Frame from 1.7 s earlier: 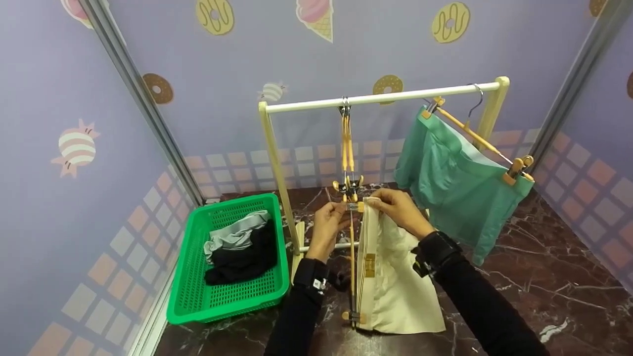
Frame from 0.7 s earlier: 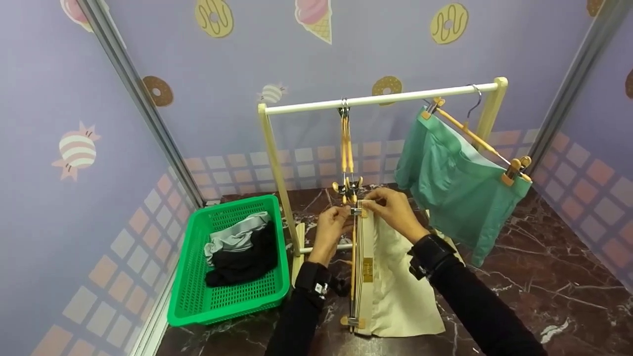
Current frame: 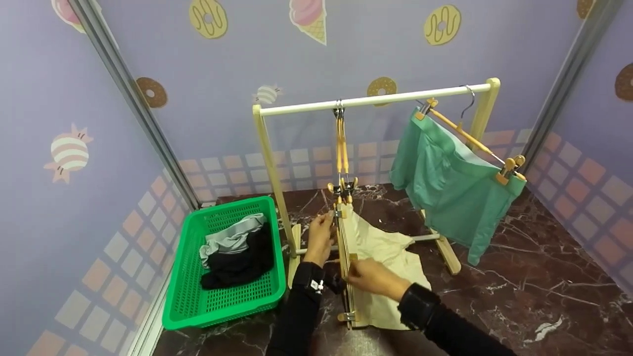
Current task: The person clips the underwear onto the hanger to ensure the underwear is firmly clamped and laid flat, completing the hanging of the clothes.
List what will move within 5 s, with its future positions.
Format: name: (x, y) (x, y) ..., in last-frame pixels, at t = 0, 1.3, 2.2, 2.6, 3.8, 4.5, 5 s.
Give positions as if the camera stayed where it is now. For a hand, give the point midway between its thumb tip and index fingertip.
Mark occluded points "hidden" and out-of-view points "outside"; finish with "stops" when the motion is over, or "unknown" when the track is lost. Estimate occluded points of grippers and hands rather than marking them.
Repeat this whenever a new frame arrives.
beige underwear: (384, 262) (387, 267) (385, 279) (379, 215) hidden (409, 186) (393, 191)
wooden clip hanger: (343, 265) (337, 270) (366, 237) (396, 179) hidden (417, 141) (411, 140)
left hand: (328, 208) (277, 189) (282, 196) (283, 196) (282, 198) (280, 200) (233, 249)
right hand: (344, 273) (339, 295) (367, 253) (397, 202) unknown

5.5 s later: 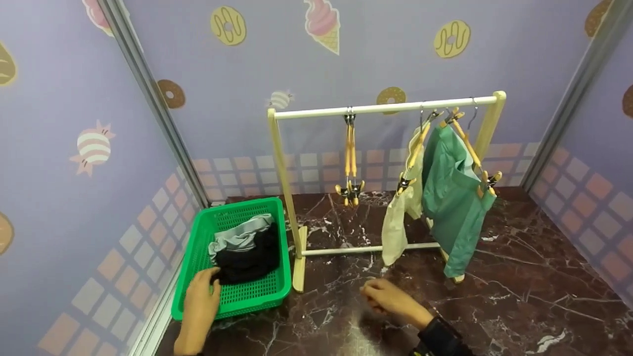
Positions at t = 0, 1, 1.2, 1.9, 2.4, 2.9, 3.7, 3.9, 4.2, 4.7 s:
black underwear: (249, 261) (249, 261) (249, 261) (249, 261) (232, 265) (233, 264) (297, 260) (339, 287) (375, 307) (377, 308)
left hand: (216, 270) (228, 297) (217, 292) (179, 304) (180, 304) (179, 304) (181, 307) (183, 308) (184, 309) (188, 295)
right hand: (361, 289) (302, 303) (290, 286) (250, 265) (247, 266) (255, 270) (320, 237) (344, 252) (379, 274) (389, 268)

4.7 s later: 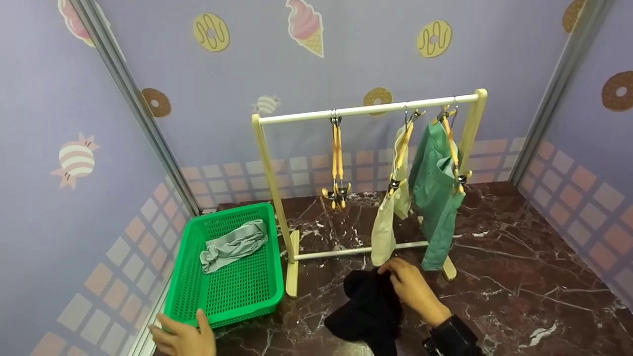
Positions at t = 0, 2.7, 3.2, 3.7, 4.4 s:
black underwear: (366, 311) (362, 283) stops
left hand: (179, 306) (333, 325) stops

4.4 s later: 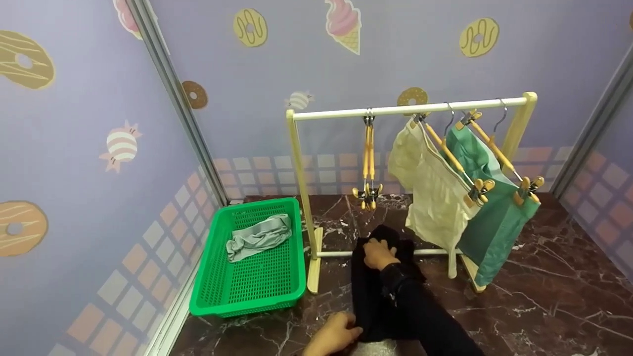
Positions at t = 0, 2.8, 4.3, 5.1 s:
black underwear: (381, 287) (404, 287) stops
left hand: (353, 327) (365, 328) (318, 235) (306, 200)
right hand: (362, 249) (415, 268) (374, 166) (369, 164)

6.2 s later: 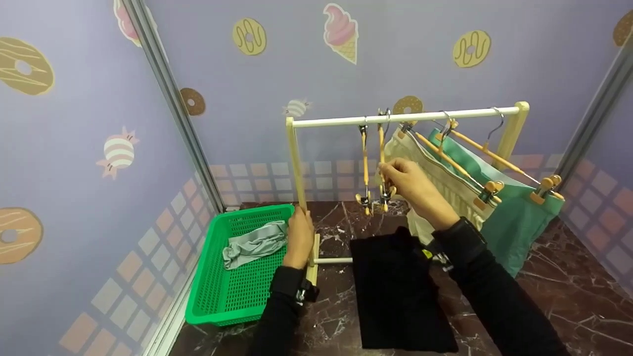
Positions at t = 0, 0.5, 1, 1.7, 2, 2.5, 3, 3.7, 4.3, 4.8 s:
wooden clip hanger: (383, 156) (399, 163) (399, 165) (363, 250) (352, 278) (346, 281) stops
right hand: (378, 168) (394, 168) (394, 177) (363, 265) (349, 288) (345, 294) (350, 306) (366, 336) (368, 328) (370, 310)

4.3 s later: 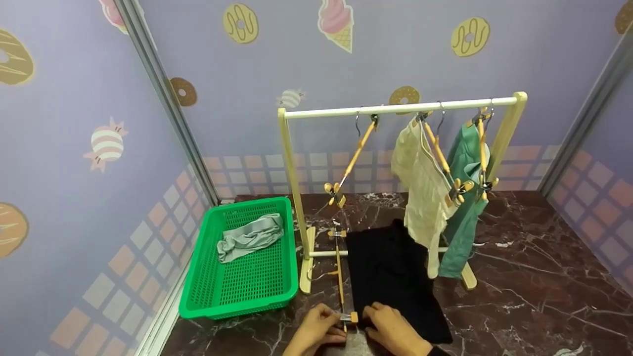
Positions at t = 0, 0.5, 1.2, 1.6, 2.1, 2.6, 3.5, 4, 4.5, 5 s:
black underwear: (396, 283) (392, 278) (389, 280) (389, 281) (387, 280) (386, 277) (383, 278) (383, 286) (379, 286) (377, 285)
left hand: (337, 312) (344, 306) (341, 307) (342, 307) (344, 309) (340, 316) (329, 278) (333, 250) (329, 236) (330, 234)
right hand: (362, 321) (364, 303) (363, 305) (363, 311) (354, 318) (356, 303) (363, 287) (362, 260) (354, 239) (349, 229)

